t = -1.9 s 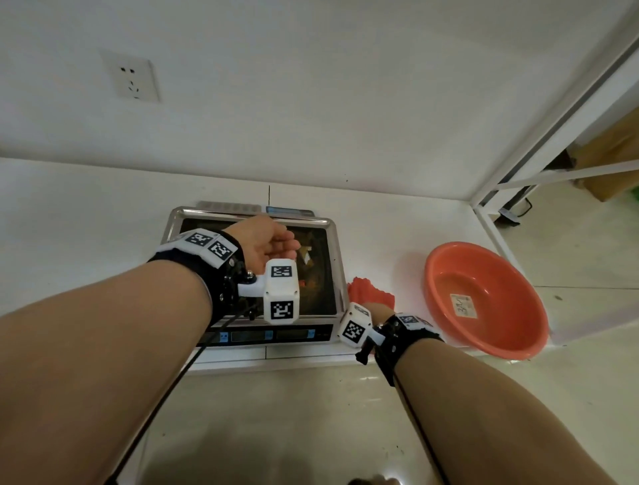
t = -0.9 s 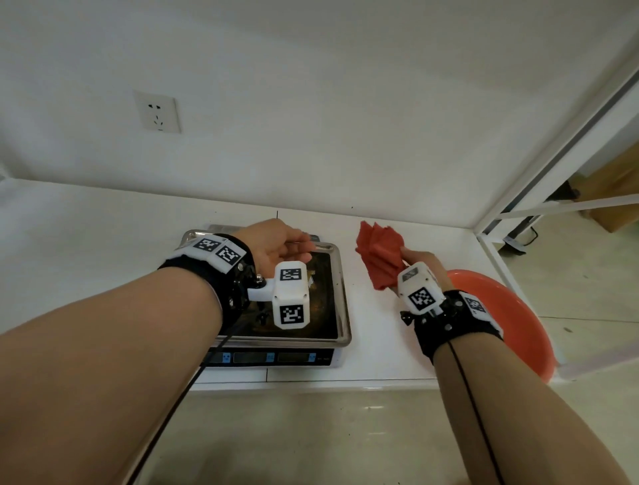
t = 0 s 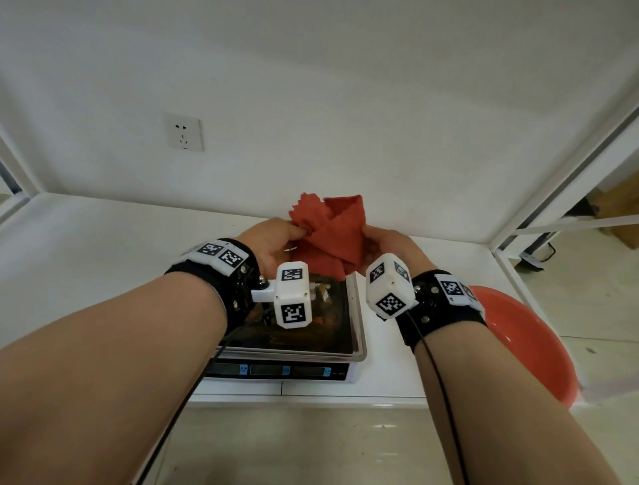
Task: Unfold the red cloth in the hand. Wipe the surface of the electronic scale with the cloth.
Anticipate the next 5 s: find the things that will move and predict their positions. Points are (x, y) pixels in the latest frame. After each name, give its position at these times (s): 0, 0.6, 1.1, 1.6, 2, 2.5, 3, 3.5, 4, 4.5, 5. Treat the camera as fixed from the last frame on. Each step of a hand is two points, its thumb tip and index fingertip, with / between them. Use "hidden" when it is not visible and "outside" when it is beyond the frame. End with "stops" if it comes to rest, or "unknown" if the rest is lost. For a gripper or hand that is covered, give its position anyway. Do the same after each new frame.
red cloth: (330, 234) (315, 234) (324, 247) (320, 245) (341, 248) (327, 248) (370, 258) (372, 269) (354, 267) (354, 278) (355, 282)
left hand: (310, 233)/(318, 229) (296, 205)/(308, 224) (286, 240)/(290, 242) (297, 226)/(305, 214) (314, 185)/(328, 194) (327, 232)/(333, 226) (271, 233)/(276, 236) (282, 230)/(284, 238) (300, 212)/(304, 247) (296, 214)/(296, 240) (291, 217)/(297, 246)
right hand: (359, 225)/(346, 232) (339, 219)/(326, 221) (356, 218)/(335, 218) (344, 218)/(330, 212) (328, 222)/(327, 222) (331, 211)/(315, 222) (369, 253)/(365, 237) (375, 269)/(362, 256) (356, 266)/(341, 264) (355, 279)/(343, 284) (358, 286)/(349, 288)

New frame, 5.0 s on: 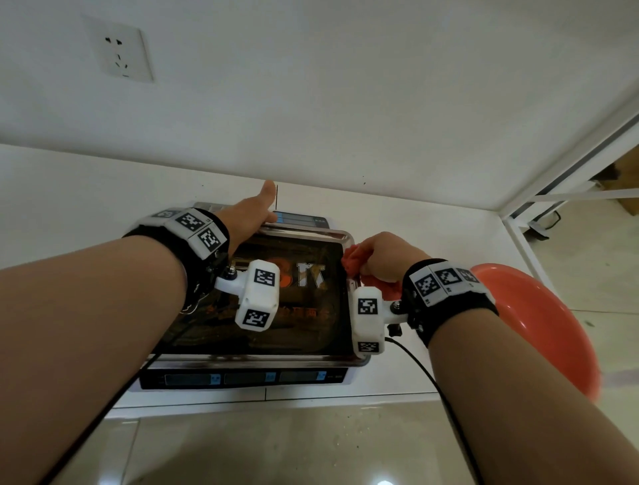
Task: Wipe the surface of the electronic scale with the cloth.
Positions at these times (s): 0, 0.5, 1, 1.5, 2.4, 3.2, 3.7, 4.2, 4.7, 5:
red cloth: (356, 265) (362, 272) (357, 268) (362, 312) (351, 259) (337, 251) (346, 239) (306, 242) (300, 247) (314, 235)
left hand: (274, 179)/(283, 217) (275, 176)/(284, 216) (278, 173)/(288, 215) (274, 169)/(286, 214) (208, 154)/(230, 206) (161, 182)/(163, 206) (162, 190)/(164, 213) (165, 191)/(170, 218) (164, 189)/(171, 217) (160, 183)/(173, 217)
right hand: (361, 270)/(349, 271) (367, 281)/(354, 283) (357, 277)/(349, 275) (363, 323)/(356, 319) (357, 262)/(347, 244) (338, 253)/(345, 243) (345, 237)/(342, 235) (308, 241)/(300, 237) (294, 244)/(280, 242) (314, 240)/(306, 235)

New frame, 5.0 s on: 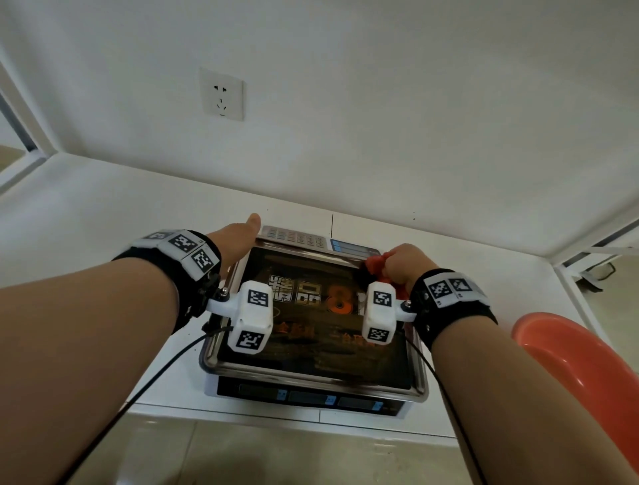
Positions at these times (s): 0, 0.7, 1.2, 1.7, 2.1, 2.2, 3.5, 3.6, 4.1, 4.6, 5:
red cloth: (378, 268) (368, 267) (349, 269) (343, 271) (349, 262) (345, 267) (316, 261) (311, 262) (306, 260) (291, 259) (287, 258)
left hand: (255, 211)/(255, 240) (256, 211)/(253, 238) (255, 211)/(252, 237) (255, 211)/(252, 235) (253, 211)/(253, 234) (253, 211)/(250, 234) (249, 209)/(255, 237) (250, 209)/(254, 237) (251, 211)/(256, 235) (246, 211)/(262, 238) (241, 207)/(251, 237)
right hand: (377, 273)/(371, 267) (376, 277)/(369, 268) (343, 273)/(342, 262) (340, 277)/(338, 258) (344, 250)/(343, 253) (334, 256)/(339, 257) (319, 254)/(321, 246) (308, 256)/(310, 251) (304, 260)/(303, 253) (282, 258)/(290, 250) (287, 248)/(292, 245)

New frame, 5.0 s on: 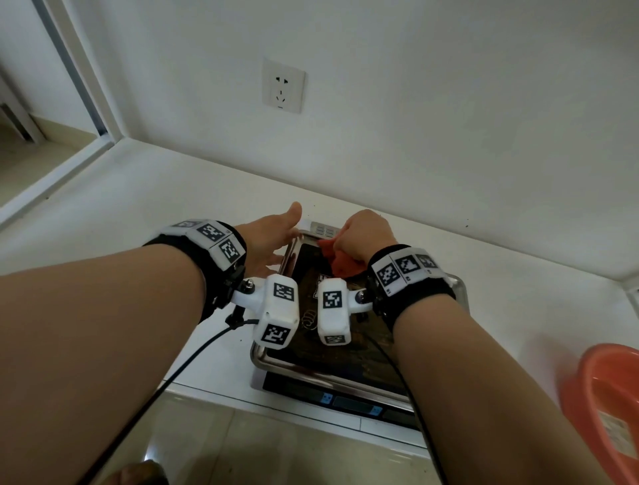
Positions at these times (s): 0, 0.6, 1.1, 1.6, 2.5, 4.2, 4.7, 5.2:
red cloth: (338, 258) (334, 260) (323, 280) (335, 254) (308, 275) (337, 262) (320, 268) (310, 264)
left hand: (304, 203)/(307, 234) (299, 197)/(295, 228) (296, 198)/(294, 234) (293, 198)/(296, 241) (291, 199)/(293, 241) (288, 269)/(283, 271) (272, 292)/(273, 287) (263, 300)/(272, 298)
right hand: (340, 248)/(344, 245) (331, 254)/(330, 247) (310, 274)/(315, 263) (341, 247)/(334, 239) (327, 270)/(311, 268) (341, 261)/(332, 259) (327, 268)/(311, 264) (313, 267)/(301, 265)

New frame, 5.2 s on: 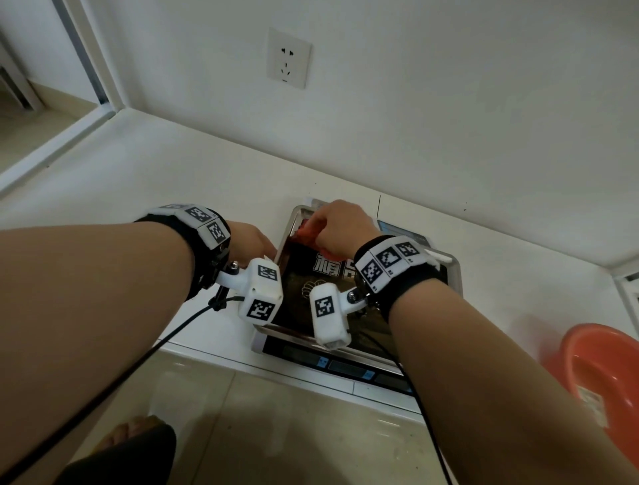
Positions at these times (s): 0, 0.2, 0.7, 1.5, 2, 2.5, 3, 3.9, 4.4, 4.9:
red cloth: (310, 236) (292, 256) (307, 254) (294, 266) (292, 276) (302, 297) (305, 320) (362, 257) (351, 268) (354, 239)
left hand: (264, 269)/(272, 269) (263, 268)/(272, 270) (263, 270)/(276, 273) (265, 268)/(278, 268) (267, 271)/(276, 271) (267, 268)/(274, 268) (268, 262)/(271, 257) (299, 254)/(307, 206) (299, 253)/(317, 230) (321, 245)/(338, 235)
right hand: (313, 239)/(301, 237) (302, 257)/(287, 258) (316, 254)/(303, 255) (305, 266)/(291, 273) (292, 282)/(286, 281) (308, 290)/(294, 299) (307, 319)/(302, 317) (358, 254)/(348, 252) (357, 270)/(345, 265) (362, 246)/(351, 239)

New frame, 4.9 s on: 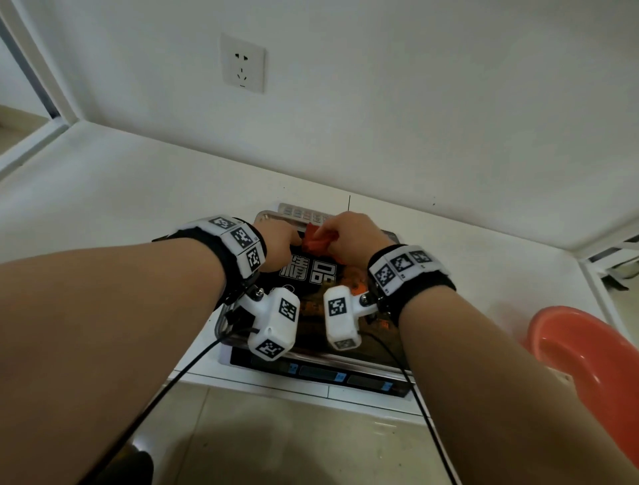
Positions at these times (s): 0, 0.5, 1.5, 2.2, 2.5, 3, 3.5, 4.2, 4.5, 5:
red cloth: (318, 241) (359, 261) (348, 274) (375, 278) (392, 266) (393, 265) (406, 264) (411, 265) (408, 297) (408, 303)
left hand: (284, 249)/(302, 238) (283, 250)/(300, 236) (285, 252)/(301, 237) (284, 253)/(300, 238) (286, 252)/(300, 238) (287, 250)/(301, 240) (340, 248)/(362, 243) (336, 262)/(355, 253) (336, 265)/(353, 252) (335, 267)/(350, 256)
right hand: (326, 247)/(315, 241) (367, 259)/(350, 254) (347, 262)/(347, 263) (373, 274)/(369, 269) (386, 257)/(391, 262) (393, 255)/(396, 259) (406, 256)/(410, 261) (414, 266)/(417, 268) (407, 289)/(408, 287) (406, 294)/(406, 291)

